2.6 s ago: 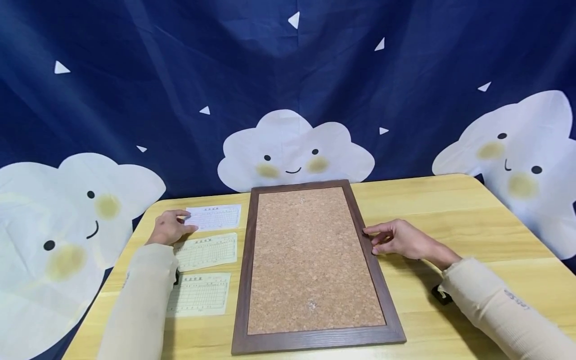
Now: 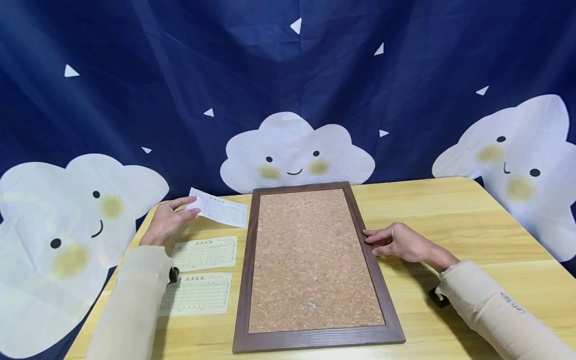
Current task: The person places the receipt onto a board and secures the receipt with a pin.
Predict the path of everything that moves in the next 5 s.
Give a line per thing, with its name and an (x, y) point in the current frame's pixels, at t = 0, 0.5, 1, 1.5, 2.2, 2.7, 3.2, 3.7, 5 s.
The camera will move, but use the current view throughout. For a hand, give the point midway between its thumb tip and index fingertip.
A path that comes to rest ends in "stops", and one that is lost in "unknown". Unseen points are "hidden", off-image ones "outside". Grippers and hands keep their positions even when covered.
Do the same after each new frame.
white paper receipt: (217, 209) (216, 204) (217, 196) (229, 190) (243, 187) (247, 184) (252, 182) (259, 181) (271, 177)
left hand: (193, 204) (193, 198) (200, 190) (212, 185) (225, 182) (230, 179) (234, 177) (241, 177) (255, 171)
right hand: (368, 248) (367, 248) (367, 248) (367, 244) (364, 239) (345, 219) (328, 208) (316, 202) (295, 195)

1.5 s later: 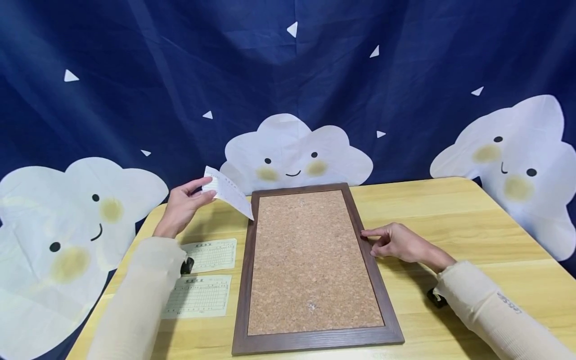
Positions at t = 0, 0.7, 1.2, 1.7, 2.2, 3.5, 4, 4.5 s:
white paper receipt: (228, 192) (242, 188) (246, 186) (251, 184) (258, 183) (270, 179) (275, 179) (283, 180)
left hand: (210, 187) (224, 184) (229, 181) (233, 179) (240, 178) (253, 173) (253, 177) (259, 182)
right hand: (366, 245) (362, 239) (343, 220) (326, 209) (314, 203) (294, 196) (303, 192) (312, 186)

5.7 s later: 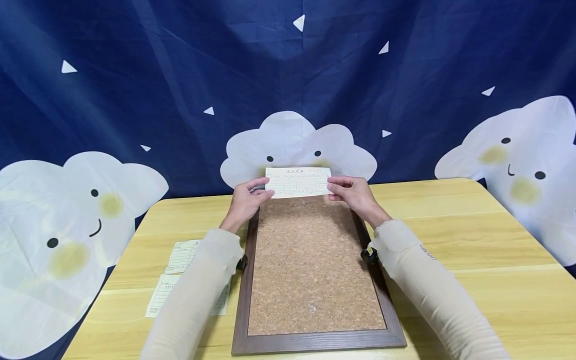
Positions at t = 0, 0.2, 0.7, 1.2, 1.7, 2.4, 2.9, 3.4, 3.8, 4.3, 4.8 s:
white paper receipt: (298, 182) (299, 183) (300, 186) (300, 189) (300, 190) (301, 194) (301, 195) (302, 198) (301, 200) stops
left hand: (270, 186) (271, 187) (271, 189) (272, 193) (273, 193) (274, 196) (274, 199) (275, 200) (274, 202) (274, 204) (276, 207)
right hand: (328, 184) (328, 184) (328, 186) (328, 190) (327, 191) (326, 193) (327, 195) (328, 198) stops

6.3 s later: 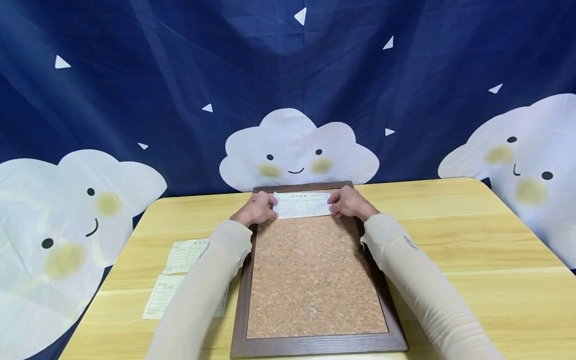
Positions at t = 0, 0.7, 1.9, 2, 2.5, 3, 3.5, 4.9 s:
right hand: (329, 208) (329, 209) (330, 209) (331, 209) (331, 210) (331, 210) (332, 209) (349, 202)

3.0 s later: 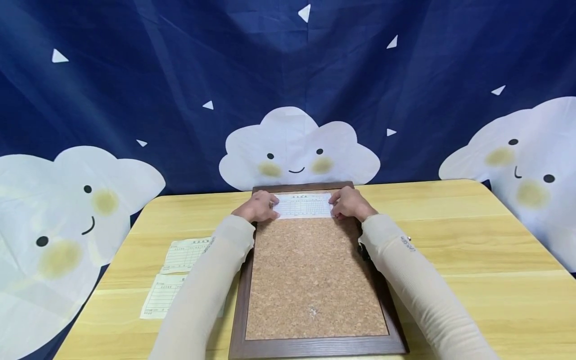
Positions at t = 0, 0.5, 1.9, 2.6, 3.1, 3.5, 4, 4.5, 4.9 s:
right hand: (331, 210) (333, 209) (350, 203) (362, 203) (372, 207) (379, 209) (389, 214) (395, 218) (400, 223)

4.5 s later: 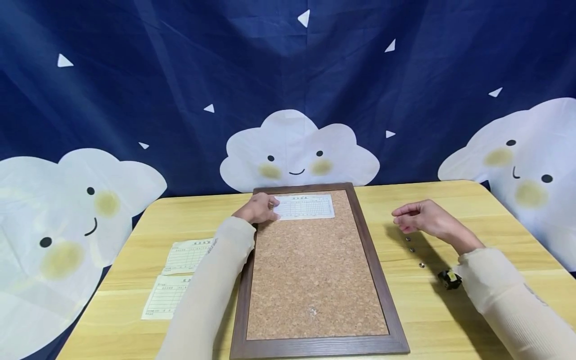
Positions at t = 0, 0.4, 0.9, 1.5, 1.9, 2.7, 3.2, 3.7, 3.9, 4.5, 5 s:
small metal thumbtack: (408, 239) (408, 239) (408, 239) (408, 239) (407, 239) (410, 242) (409, 241) (401, 233) (399, 231) (392, 221) (386, 219)
right hand: (395, 219) (399, 224) (403, 229) (406, 237) (407, 240) (412, 244) (411, 244) (404, 236) (402, 233) (393, 222) (389, 220)

